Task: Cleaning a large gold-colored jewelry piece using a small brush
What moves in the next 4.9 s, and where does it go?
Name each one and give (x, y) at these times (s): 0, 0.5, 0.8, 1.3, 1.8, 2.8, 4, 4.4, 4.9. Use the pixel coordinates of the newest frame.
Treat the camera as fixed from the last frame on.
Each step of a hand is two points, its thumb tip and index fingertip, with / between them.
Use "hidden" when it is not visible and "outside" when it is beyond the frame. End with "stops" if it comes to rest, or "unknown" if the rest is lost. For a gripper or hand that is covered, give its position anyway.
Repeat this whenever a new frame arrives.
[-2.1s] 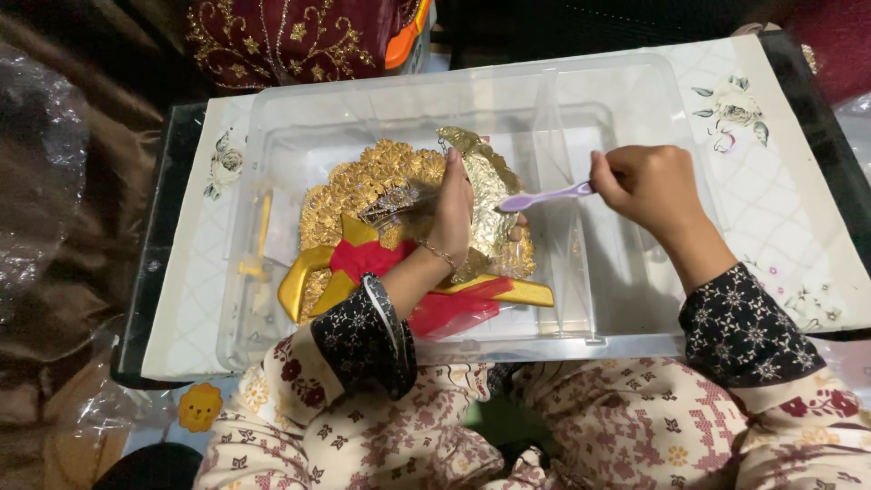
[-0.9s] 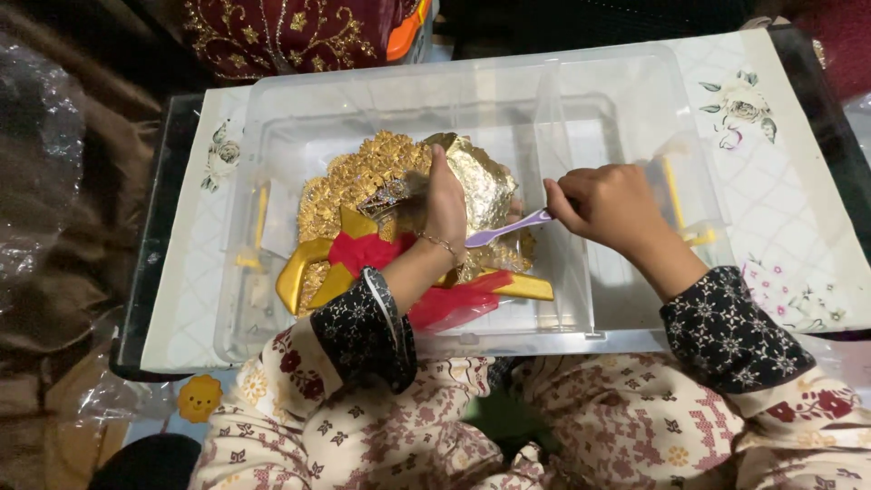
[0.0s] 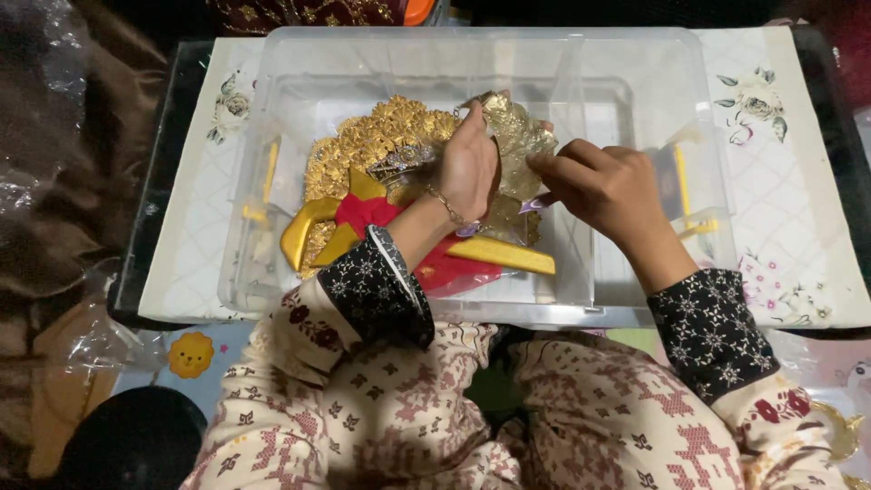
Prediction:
gold crescent necklace: (514, 157) (538, 121) (529, 116) (484, 95) (487, 93) (472, 96) (537, 153) (540, 158) (543, 160)
purple and white toothbrush: (539, 203) (561, 183) (558, 149) (543, 148) (559, 134) (536, 188) (549, 225) stops
left hand: (470, 100)/(535, 104) (505, 128)/(495, 123) (502, 109)/(496, 114) (454, 85)/(450, 91) (456, 91)/(450, 104) (451, 89)/(436, 81) (487, 87)/(494, 119) (452, 90)/(487, 110) (484, 115)/(494, 127)
right hand: (547, 159)/(534, 163) (580, 128)/(576, 137) (566, 137)/(564, 134) (574, 143)/(585, 155) (579, 131)/(595, 139) (554, 170)/(570, 167) (602, 115)/(580, 121) (595, 119)/(582, 126) (602, 117)/(585, 119)

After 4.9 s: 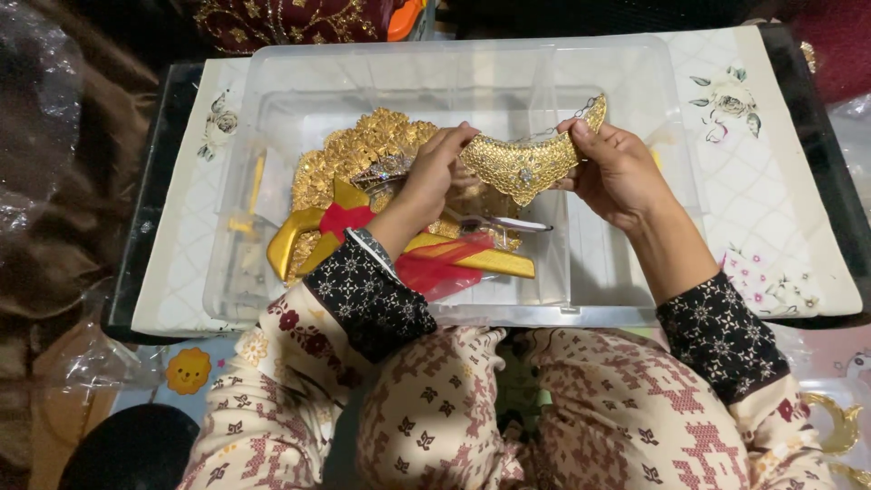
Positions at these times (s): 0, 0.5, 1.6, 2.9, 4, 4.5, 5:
gold crescent necklace: (525, 165) (480, 217) (523, 157) (528, 137) (486, 76) (530, 11) (502, 21)
left hand: (466, 122)/(478, 134) (465, 126)/(543, 136) (497, 146)/(486, 123) (505, 185)/(505, 187) (512, 91)/(560, 73) (544, 67)/(564, 63) (447, 80)/(485, 78)
right hand: (579, 121)/(564, 124) (526, 152)/(521, 167) (586, 130)/(549, 139) (567, 131)/(569, 153) (587, 88)/(544, 86) (599, 72)/(587, 62) (506, 72)/(490, 51)

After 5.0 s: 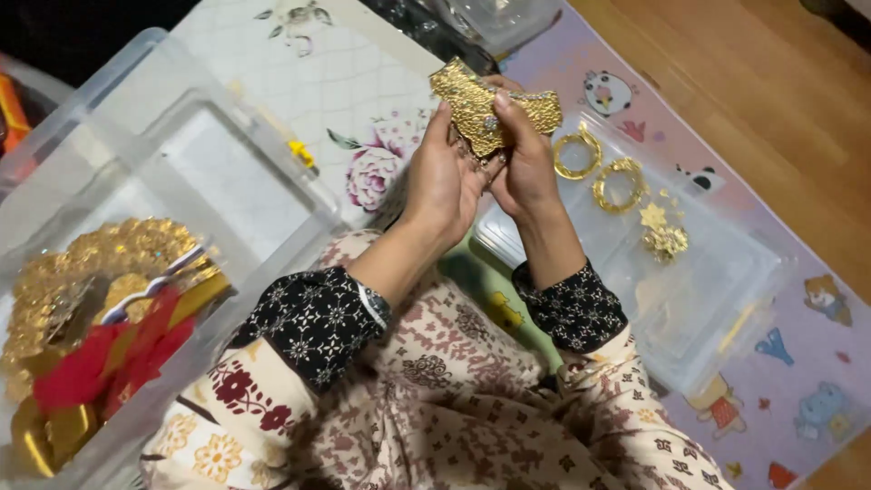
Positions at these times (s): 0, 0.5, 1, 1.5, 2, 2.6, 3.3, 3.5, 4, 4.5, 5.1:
gold crescent necklace: (487, 112) (418, 165) (440, 200) (523, 170) (474, 179) (469, 190) (505, 236) (505, 236) (505, 236) (505, 236) hidden
left hand: (441, 109)/(480, 106) (416, 169)/(424, 170) (446, 222)/(445, 204) (431, 227)/(440, 211) (441, 227)/(445, 214) (435, 236)/(441, 224) (469, 248)/(457, 222) (475, 247)/(452, 212) (515, 228)/(487, 194) (613, 202)/(570, 150) (464, 181)/(454, 149)
right hand: (500, 103)/(486, 81) (444, 138)/(438, 163) (497, 149)/(473, 159) (557, 142)/(542, 139) (501, 161)/(493, 164) (493, 172)/(495, 177) (508, 213)/(529, 207) (505, 221)/(553, 212) (539, 246)/(573, 231) (597, 205)/(651, 177) (499, 197)/(515, 146)

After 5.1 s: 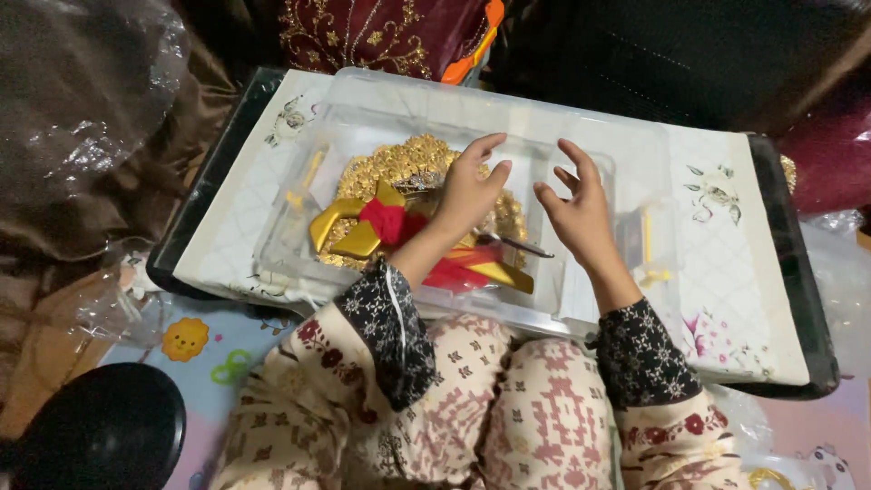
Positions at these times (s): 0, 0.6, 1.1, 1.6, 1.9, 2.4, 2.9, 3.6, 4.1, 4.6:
purple and white toothbrush: (506, 241) (506, 241) (506, 241) (500, 231) (497, 216) (507, 195) (538, 152) (586, 129) (595, 129) (585, 123)
gold satin accessory with red tulle: (386, 222) (386, 222) (386, 222) (386, 222) (386, 222) (386, 222) (422, 245) stops
gold jeweled ornament in clear bag: (0, 423) (0, 423) (0, 423) (470, 204) (465, 202) (475, 204) (467, 187) (474, 191) (474, 193) (468, 139)
left hand: (508, 167)/(504, 134) (476, 177)/(484, 158) (482, 184)/(484, 168) (474, 159)/(473, 153) (467, 146)/(470, 145) (487, 234)/(478, 214) (486, 287)/(496, 262) (482, 169)/(457, 119) (488, 163)/(470, 159) (457, 103)/(451, 98)
right hand: (539, 189)/(563, 142) (525, 189)/(537, 165) (533, 148)/(536, 134) (489, 219)/(523, 231) (490, 236)/(526, 222) (503, 223)/(526, 217) (532, 177)/(540, 183) (550, 142)/(552, 138) (558, 136)/(558, 139) (569, 131)/(555, 136)

